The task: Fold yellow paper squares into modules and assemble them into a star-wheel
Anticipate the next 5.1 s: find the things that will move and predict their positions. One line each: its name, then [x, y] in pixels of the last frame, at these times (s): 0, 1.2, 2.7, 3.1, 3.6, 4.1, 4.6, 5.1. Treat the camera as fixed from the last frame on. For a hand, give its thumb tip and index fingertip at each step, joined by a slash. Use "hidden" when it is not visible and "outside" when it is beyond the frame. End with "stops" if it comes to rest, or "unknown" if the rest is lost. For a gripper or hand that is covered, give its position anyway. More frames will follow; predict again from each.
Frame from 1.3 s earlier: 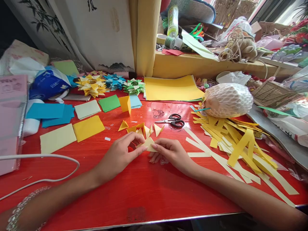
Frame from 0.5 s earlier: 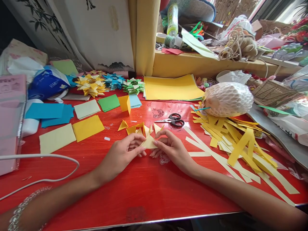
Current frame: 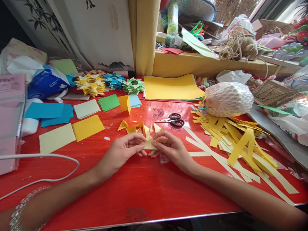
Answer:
pale yellow folded paper module: [150, 144] [148, 142] [147, 149] [147, 149] [147, 148] [144, 147] [147, 145] [145, 144]
left hand: [147, 145]/[147, 141] [146, 144]/[144, 143] [149, 147]/[146, 153] [147, 151]/[149, 138] [144, 152]/[151, 144] [148, 149]/[148, 147] [147, 144]/[151, 140] [147, 146]/[147, 137]
right hand: [155, 143]/[155, 141] [155, 144]/[151, 145] [147, 156]/[147, 162] [149, 155]/[153, 166] [150, 152]/[145, 155] [147, 155]/[146, 160] [146, 157]/[144, 144] [151, 147]/[147, 140]

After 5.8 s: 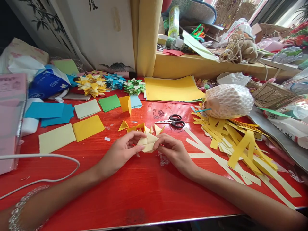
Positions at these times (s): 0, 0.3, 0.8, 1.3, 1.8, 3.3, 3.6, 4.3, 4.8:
pale yellow folded paper module: [148, 142] [148, 144] [147, 145] [150, 146] [151, 147] [148, 157] [146, 159] [149, 158] [151, 156]
left hand: [146, 144]/[147, 137] [145, 144]/[147, 137] [141, 138]/[142, 135] [146, 147]/[147, 137] [144, 150]/[147, 139] [146, 145]/[147, 146] [144, 147]/[143, 150] [141, 153]/[149, 154] [144, 144]/[150, 147]
right hand: [156, 146]/[155, 149] [156, 144]/[152, 138] [152, 145]/[151, 151] [154, 142]/[151, 146] [153, 145]/[149, 143] [152, 147]/[151, 155] [151, 149]/[157, 160] [154, 145]/[155, 156] [155, 142]/[153, 151]

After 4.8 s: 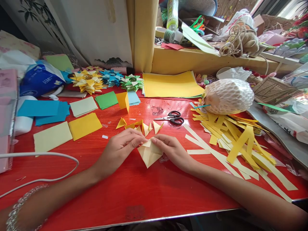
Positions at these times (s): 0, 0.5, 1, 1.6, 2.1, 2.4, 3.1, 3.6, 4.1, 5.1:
pale yellow folded paper module: [150, 153] [150, 152] [151, 152] [148, 151] [149, 149] [150, 149] [150, 154] [147, 138] [149, 143] [149, 149]
left hand: [143, 141]/[148, 144] [147, 143]/[148, 145] [146, 143]/[147, 142] [142, 139]/[145, 137] [143, 139]/[144, 145] [144, 139]/[144, 146] [146, 141]/[147, 146] [139, 133]/[139, 134] [143, 142]/[145, 142] [144, 143]/[148, 138]
right hand: [153, 139]/[151, 148] [153, 139]/[150, 147] [154, 139]/[151, 142] [153, 140]/[146, 140] [154, 140]/[148, 137] [153, 141]/[148, 138] [152, 144]/[147, 144] [153, 141]/[147, 138] [155, 138]/[149, 132] [155, 142]/[151, 142]

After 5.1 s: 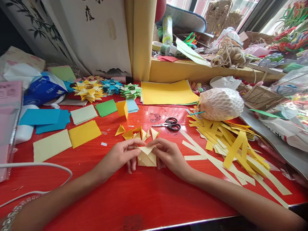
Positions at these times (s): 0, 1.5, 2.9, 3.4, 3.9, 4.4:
pale yellow folded paper module: [147, 156] [146, 157] [146, 164] [150, 160] [151, 155] [146, 147]
left hand: [142, 150]/[146, 145] [144, 148]/[144, 153] [145, 149]/[143, 156] [147, 155]/[140, 162] [148, 156]/[144, 157] [145, 150]/[140, 139]
right hand: [153, 149]/[148, 149] [150, 147]/[146, 152] [146, 156]/[149, 163] [149, 152]/[150, 159] [151, 147]/[152, 153] [150, 147]/[147, 148]

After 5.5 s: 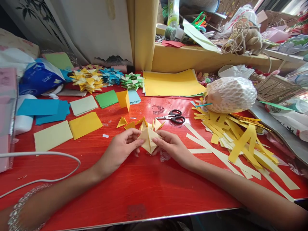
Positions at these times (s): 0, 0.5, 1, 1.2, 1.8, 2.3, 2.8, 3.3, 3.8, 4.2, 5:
pale yellow folded paper module: [150, 140] [150, 141] [150, 140] [151, 141] [148, 137] [147, 142] [143, 149] [146, 141] [152, 135] [157, 127] [155, 127]
left hand: [146, 139]/[145, 137] [142, 137]/[145, 138] [139, 139]/[147, 140] [142, 142]/[150, 143] [145, 139]/[145, 141] [145, 141]/[147, 145] [145, 140]/[145, 150] [141, 137]/[143, 146] [147, 136]/[148, 133] [152, 129]/[155, 128] [152, 131]/[152, 130]
right hand: [153, 139]/[150, 141] [157, 138]/[154, 139] [158, 134]/[153, 136] [156, 136]/[152, 136] [155, 137]/[151, 145] [152, 139]/[154, 153] [149, 147]/[153, 156] [154, 137]/[157, 147] [159, 133]/[159, 130] [163, 129]/[162, 129] [159, 130]/[159, 128]

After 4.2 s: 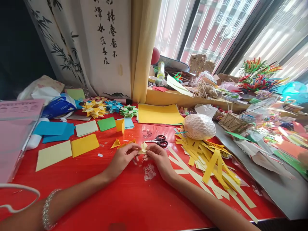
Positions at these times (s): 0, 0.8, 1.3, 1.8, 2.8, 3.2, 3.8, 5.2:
pale yellow folded paper module: [143, 148] [142, 148] [141, 151] [139, 155] [141, 154] [138, 150] [141, 150] [141, 146]
left hand: [139, 150]/[142, 149] [139, 151]/[140, 151] [141, 152]/[140, 147] [140, 151]/[139, 157] [143, 158]/[148, 150] [142, 153]/[143, 153] [140, 150]/[145, 145] [138, 148]/[142, 147]
right hand: [147, 149]/[147, 150] [145, 151]/[145, 149] [143, 151]/[142, 154] [140, 155]/[142, 164] [143, 154]/[140, 159] [145, 150]/[140, 156] [142, 152]/[137, 155] [146, 148]/[144, 155]

